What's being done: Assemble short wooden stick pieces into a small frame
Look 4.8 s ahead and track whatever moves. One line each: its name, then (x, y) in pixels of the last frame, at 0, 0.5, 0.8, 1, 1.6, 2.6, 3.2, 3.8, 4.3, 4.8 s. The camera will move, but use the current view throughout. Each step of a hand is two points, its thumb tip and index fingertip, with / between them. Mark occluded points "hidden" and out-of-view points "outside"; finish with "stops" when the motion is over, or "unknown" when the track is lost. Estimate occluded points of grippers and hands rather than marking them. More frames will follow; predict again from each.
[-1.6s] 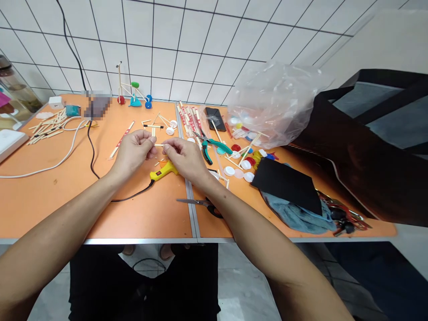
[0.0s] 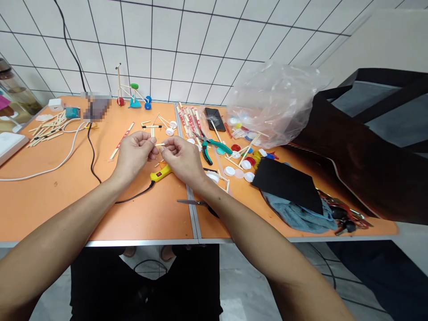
left hand: (156, 139)/(155, 142) (160, 141)/(160, 147) (160, 141)/(158, 145) (158, 141)/(157, 145) (161, 140)/(157, 145) (158, 140)/(158, 144) (161, 140)/(157, 145) (163, 141)/(159, 145) (167, 141)/(156, 144) (163, 140)/(154, 144)
right hand: (160, 148)/(160, 148) (166, 148)/(169, 153) (167, 147)/(165, 151) (166, 149)/(162, 148) (165, 145)/(166, 149) stops

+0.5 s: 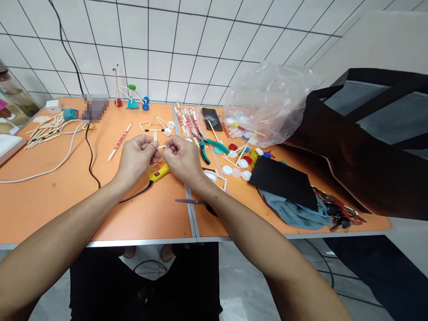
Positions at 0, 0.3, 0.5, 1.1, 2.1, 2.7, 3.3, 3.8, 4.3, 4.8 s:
right hand: (164, 148)/(167, 153) (165, 147)/(163, 150) (164, 149)/(160, 148) (162, 145)/(164, 149) (164, 146)/(160, 148) (159, 146)/(161, 145) (166, 147)/(165, 146) (163, 148)/(165, 147) (158, 145)/(163, 147) (155, 149)/(159, 151)

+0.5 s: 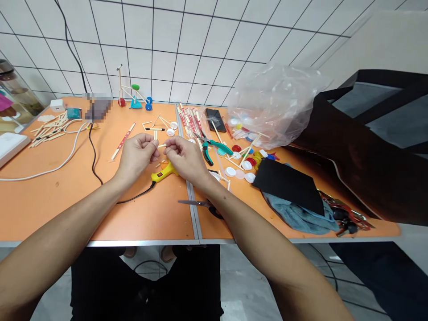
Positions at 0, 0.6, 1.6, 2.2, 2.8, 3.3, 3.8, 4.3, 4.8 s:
left hand: (159, 141)/(158, 146) (162, 141)/(157, 145) (159, 140)/(159, 144) (161, 141)/(158, 145) (163, 142)/(159, 146) (167, 141)/(157, 145) (163, 141)/(155, 145) stops
right hand: (167, 149)/(162, 149) (165, 146)/(166, 150) (167, 147)/(163, 148) (162, 147)/(164, 146) (168, 148)/(167, 146) (166, 149)/(168, 147) (161, 145)/(166, 148) (158, 150)/(162, 152) (160, 155)/(163, 156)

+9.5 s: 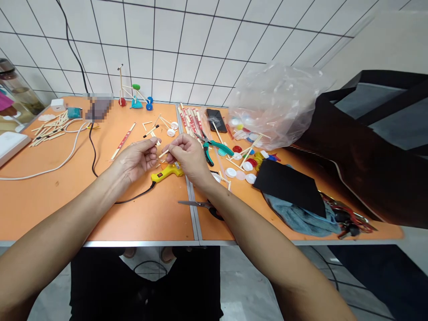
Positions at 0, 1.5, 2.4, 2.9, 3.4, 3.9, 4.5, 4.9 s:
short wooden stick piece: (164, 153) (168, 156) (166, 145) (165, 149) (165, 146) (164, 143) stops
T-shaped stick frame with black tips: (152, 133) (159, 154) (155, 149) (161, 155) (162, 155) (163, 157) (158, 157) (158, 158)
left hand: (155, 140)/(158, 141) (172, 157)/(163, 157) (161, 146)/(156, 144) (172, 153)/(165, 152) (168, 148)/(164, 149) (175, 149)/(167, 150) (170, 143)/(161, 148) (171, 146)/(163, 149)
right hand: (164, 146)/(172, 148) (171, 159)/(172, 160) (166, 143)/(167, 137) (164, 148)/(163, 152) (168, 145)/(168, 144) (170, 147)/(160, 146) (167, 148)/(158, 142) (168, 146)/(161, 147)

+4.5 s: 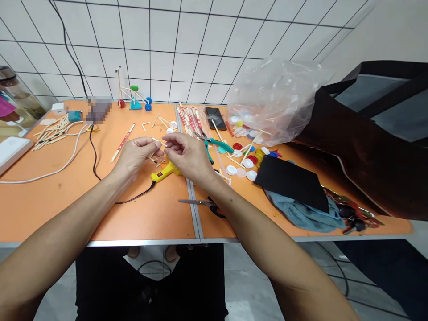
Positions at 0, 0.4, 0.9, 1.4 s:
left hand: (169, 142)/(160, 148) (169, 146)/(162, 149) (168, 152)/(167, 149) (168, 151)/(164, 149)

